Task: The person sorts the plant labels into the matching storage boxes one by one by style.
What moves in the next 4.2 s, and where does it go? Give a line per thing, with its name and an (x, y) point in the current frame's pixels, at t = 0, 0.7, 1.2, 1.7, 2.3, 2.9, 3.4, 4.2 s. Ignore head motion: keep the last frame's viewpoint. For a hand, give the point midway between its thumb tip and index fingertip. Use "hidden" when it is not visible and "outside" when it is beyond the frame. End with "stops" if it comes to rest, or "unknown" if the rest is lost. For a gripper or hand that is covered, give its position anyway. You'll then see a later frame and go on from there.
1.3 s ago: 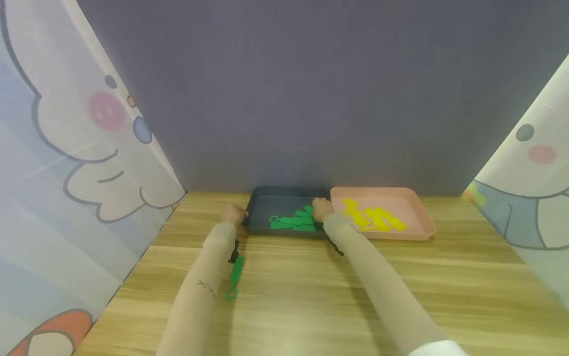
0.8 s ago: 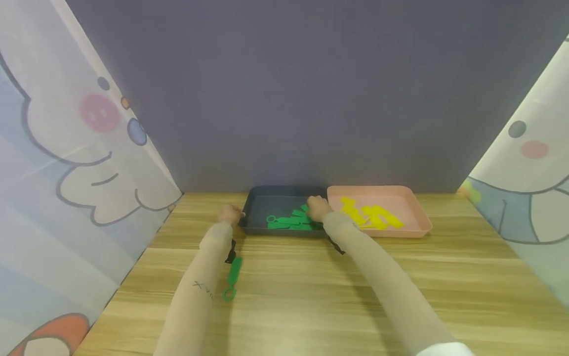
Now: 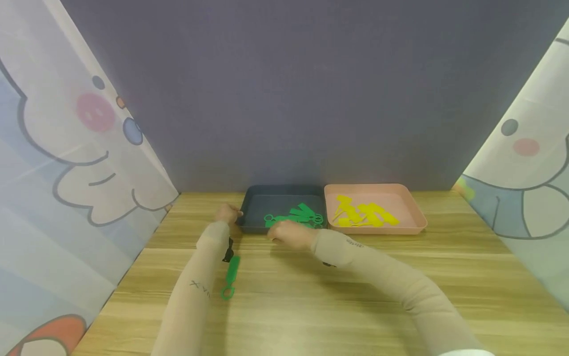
green plastic plant label with ring: (231, 276) (231, 276) (230, 282) (233, 281) (231, 283) (239, 283) (263, 267) (283, 208)
right hand: (268, 245) (228, 281) (230, 284) (232, 285) (235, 285) (244, 285) (267, 267) (285, 213)

